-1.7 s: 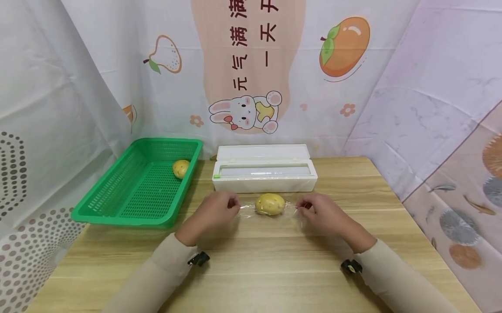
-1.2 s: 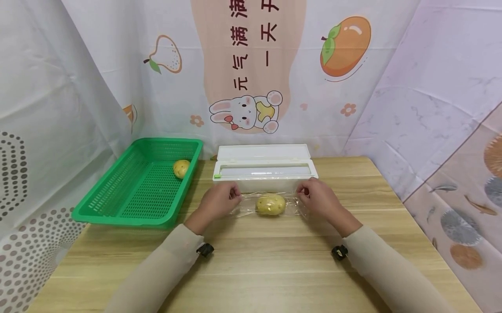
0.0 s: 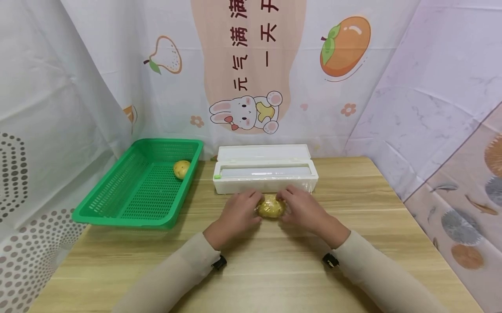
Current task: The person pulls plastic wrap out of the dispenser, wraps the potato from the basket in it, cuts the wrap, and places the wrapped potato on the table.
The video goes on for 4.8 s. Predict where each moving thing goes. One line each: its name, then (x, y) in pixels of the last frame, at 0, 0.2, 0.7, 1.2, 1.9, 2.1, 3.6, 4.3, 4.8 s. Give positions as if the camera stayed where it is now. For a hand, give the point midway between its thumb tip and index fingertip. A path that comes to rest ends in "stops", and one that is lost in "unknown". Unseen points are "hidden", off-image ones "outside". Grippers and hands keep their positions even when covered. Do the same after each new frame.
clear plastic wrap sheet: (271, 203) (270, 203) (268, 200) (268, 198) (267, 201) (266, 202) (239, 207) stops
left hand: (259, 211) (259, 211) (260, 210) (262, 204) (255, 213) (254, 213) (227, 173) (221, 175) (219, 176)
right hand: (278, 211) (278, 210) (278, 209) (276, 206) (283, 211) (283, 212) (261, 194) (219, 176) (212, 176)

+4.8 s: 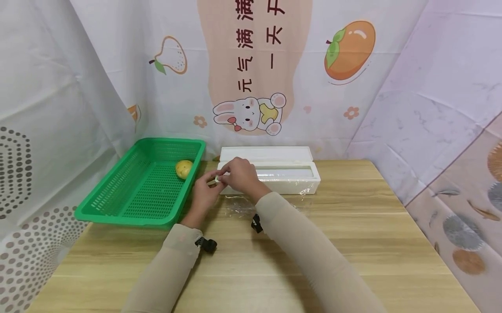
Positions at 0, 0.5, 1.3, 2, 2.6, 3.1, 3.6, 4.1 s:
right hand: (215, 177) (216, 177) (219, 178) (230, 179) (234, 178) (235, 178) (249, 179) (258, 178)

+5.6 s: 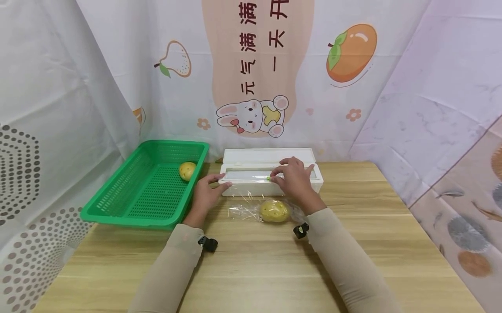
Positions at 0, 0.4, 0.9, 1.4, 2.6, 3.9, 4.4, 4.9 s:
small green cutter slider: (269, 179) (271, 178) (281, 178) (294, 178) (303, 177) (315, 178) stops
right hand: (270, 179) (272, 179) (282, 179) (295, 179) (306, 179) (320, 179) (321, 176) (314, 182)

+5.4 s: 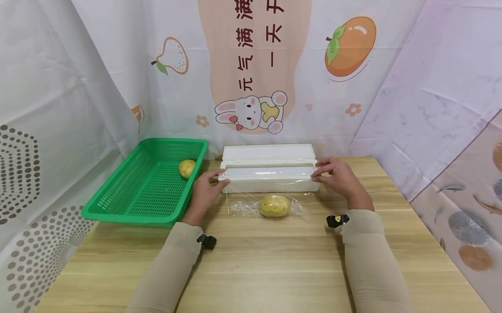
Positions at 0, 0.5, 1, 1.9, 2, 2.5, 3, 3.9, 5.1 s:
yellow potato: (274, 206) (274, 206) (274, 206) (274, 206) (274, 206) (274, 206) (274, 206) (274, 206) (275, 221)
clear plastic wrap sheet: (271, 201) (271, 200) (272, 201) (272, 206) (272, 207) (271, 207) (271, 207) (269, 207) (277, 224)
left hand: (225, 176) (227, 179) (228, 183) (225, 199) (225, 202) (225, 207) (228, 212) (264, 224) (265, 231)
right hand: (313, 179) (313, 179) (315, 182) (320, 204) (319, 206) (313, 213) (311, 214) (287, 195) (285, 224)

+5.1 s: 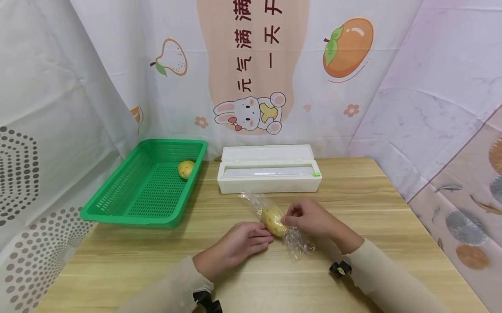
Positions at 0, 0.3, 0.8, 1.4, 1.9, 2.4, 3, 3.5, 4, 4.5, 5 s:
yellow potato: (274, 222) (273, 226) (270, 229) stops
clear plastic wrap sheet: (276, 224) (275, 229) (272, 233) (271, 232) (270, 235) (270, 231) (270, 223) (269, 222) (268, 224) stops
left hand: (263, 231) (261, 231) (259, 234) (258, 242) (261, 252) (263, 254) (268, 244) (266, 239) (261, 235) (260, 229) (261, 228)
right hand: (284, 224) (283, 232) (279, 235) (287, 245) (278, 249) (277, 246) (278, 243) (274, 240) (276, 232) (268, 235) (269, 235)

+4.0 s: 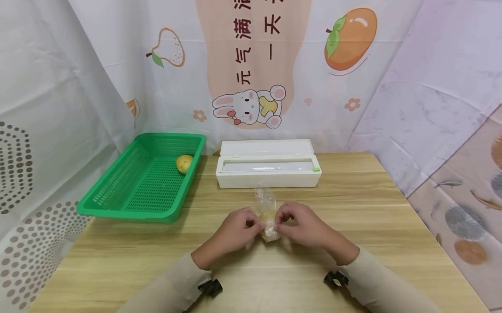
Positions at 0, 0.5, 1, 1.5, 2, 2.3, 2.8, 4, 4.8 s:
clear plastic wrap sheet: (267, 219) (265, 221) (266, 221) (266, 218) (266, 218) (269, 219) (271, 224) (270, 238) (268, 238)
left hand: (260, 231) (259, 224) (260, 224) (258, 222) (264, 229) (260, 228) (252, 223) (258, 213) (256, 241)
right hand: (275, 228) (267, 231) (268, 230) (270, 226) (271, 214) (276, 215) (283, 218) (278, 233) (277, 237)

